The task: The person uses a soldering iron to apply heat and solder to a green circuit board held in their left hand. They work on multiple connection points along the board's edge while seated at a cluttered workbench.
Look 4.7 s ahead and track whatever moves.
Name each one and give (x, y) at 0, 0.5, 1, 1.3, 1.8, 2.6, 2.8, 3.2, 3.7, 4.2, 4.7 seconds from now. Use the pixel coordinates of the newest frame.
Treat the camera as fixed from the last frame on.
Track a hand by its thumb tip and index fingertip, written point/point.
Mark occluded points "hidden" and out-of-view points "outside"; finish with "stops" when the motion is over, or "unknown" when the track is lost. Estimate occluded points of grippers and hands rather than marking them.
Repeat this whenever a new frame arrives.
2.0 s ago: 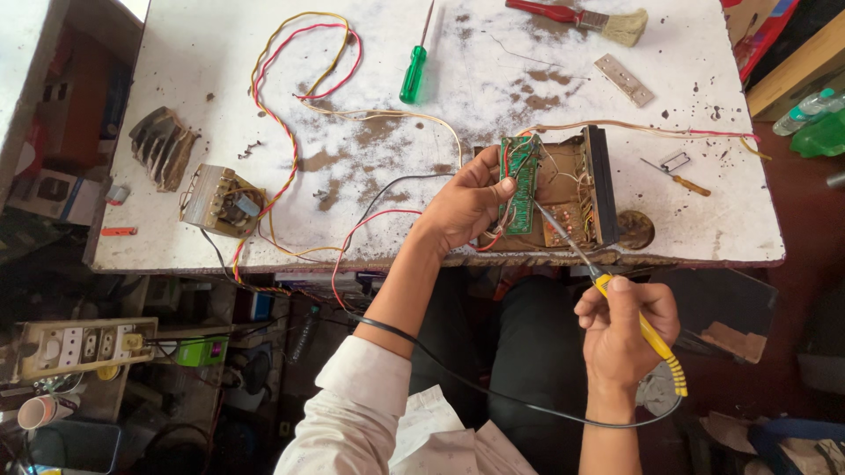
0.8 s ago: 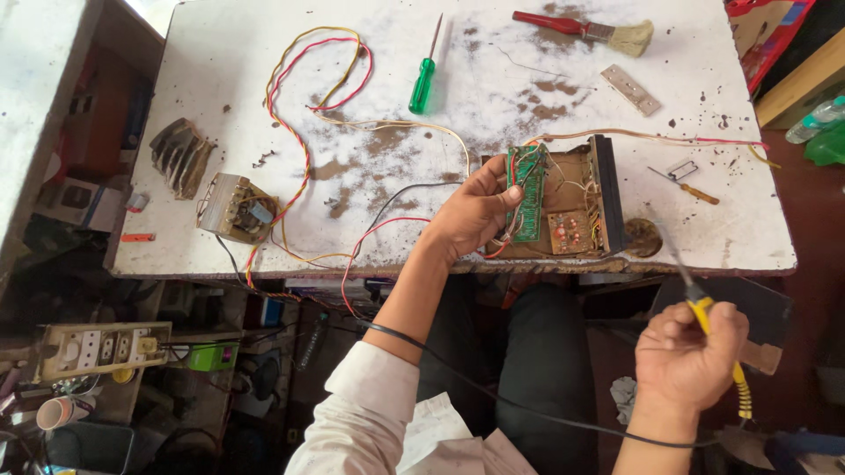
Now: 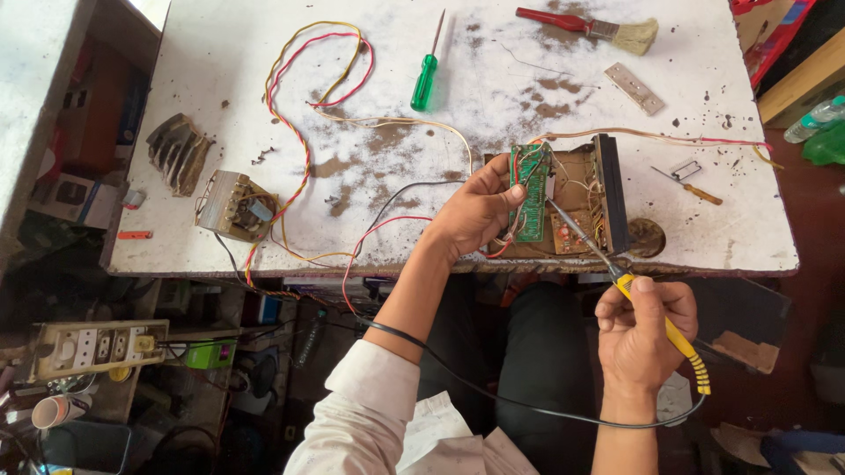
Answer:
yellow soldering iron: (630, 288) (628, 287) (628, 286) (629, 287) (630, 287) (602, 191) (598, 177) (584, 130) (462, 168) (199, 171) (199, 171)
green circuit board: (531, 193) (530, 193) (529, 194) (528, 194) (528, 194) (703, 183) (814, 213) (814, 213) (814, 213) (814, 213) (448, 165)
small yellow-handled screwdriver: (688, 186) (688, 186) (688, 186) (688, 186) (688, 186) (688, 186) (688, 186) (688, 186) (688, 186) (688, 186) (578, 145)
left hand: (525, 189)/(538, 161) (525, 189)/(539, 161) (525, 190)/(539, 163) (526, 190)/(539, 162) (527, 191)/(539, 163) (695, 191)/(691, 129) (737, 266)/(754, 237) (517, 350)/(511, 342) (487, 334)/(480, 317) (467, 311)/(464, 292) (471, 206)/(429, 170)
right hand: (643, 281)/(646, 293) (642, 280)/(645, 292) (644, 279)/(646, 293) (644, 279)/(647, 293) (646, 282)/(649, 294) (838, 205)/(844, 205) (784, 184)/(801, 178) (567, 109)/(572, 82) (465, 186)/(459, 148) (487, 249)/(423, 274) (594, 158)/(599, 147)

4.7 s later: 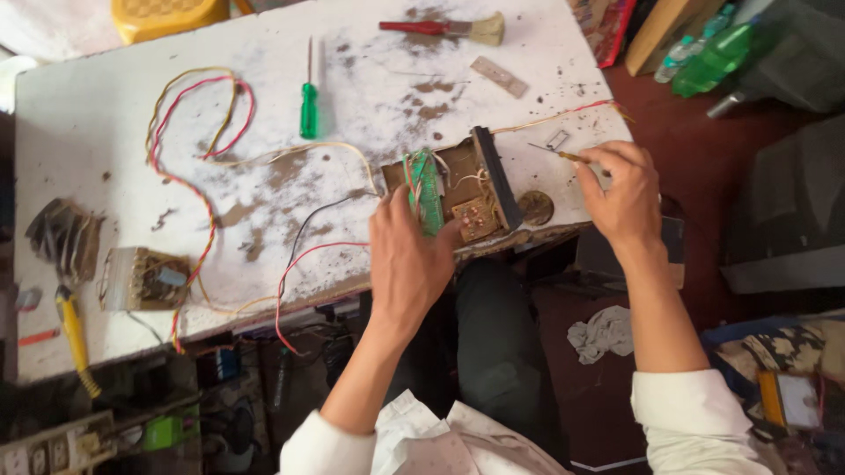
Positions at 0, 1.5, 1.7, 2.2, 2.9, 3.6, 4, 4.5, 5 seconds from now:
green circuit board: (424, 193) (523, 172) (525, 172) (521, 178) (522, 180) (528, 173) stops
small yellow-handled screwdriver: (562, 154) (567, 172) (563, 173) hidden hidden hidden hidden hidden hidden
black multi-pin IC chip: hidden (537, 178) (537, 178) (537, 178) (537, 178) (545, 177) (548, 193) (636, 229) (665, 236)
left hand: (452, 224)/(406, 188) (523, 202)/(516, 148) (525, 200)/(519, 149) (532, 201)/(521, 152) (531, 201)/(520, 155) (531, 198)/(518, 152) (531, 198)/(519, 152) (537, 198)/(526, 154) (539, 196)/(526, 153)
right hand: (579, 168)/(584, 156) (564, 166)/(569, 165) (555, 168)/(559, 166) (544, 159)/(545, 158) (541, 159)/(548, 155) (547, 185)/(555, 194) (553, 203)/(564, 202) (649, 246)/(645, 243) (679, 250)/(674, 248)

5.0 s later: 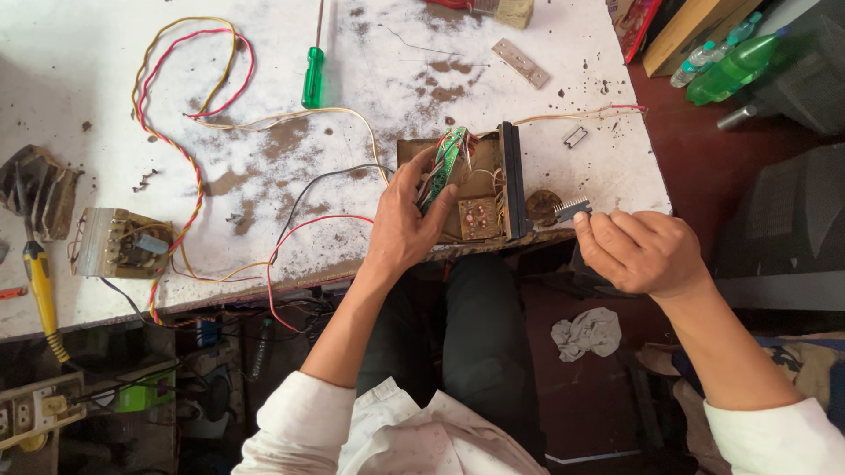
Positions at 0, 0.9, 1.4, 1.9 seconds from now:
green circuit board: (442, 168) (431, 174) (441, 171) (427, 175)
small yellow-handled screwdriver: hidden (603, 125) (586, 146) hidden
black multi-pin IC chip: (572, 210) (579, 141) hidden hidden
left hand: (453, 188)/(433, 148) (446, 212)/(409, 148) (452, 212)/(414, 148) (426, 312)/(420, 300)
right hand: (587, 220)/(582, 219) (599, 134)/(598, 132) (574, 151)/(579, 139) unknown

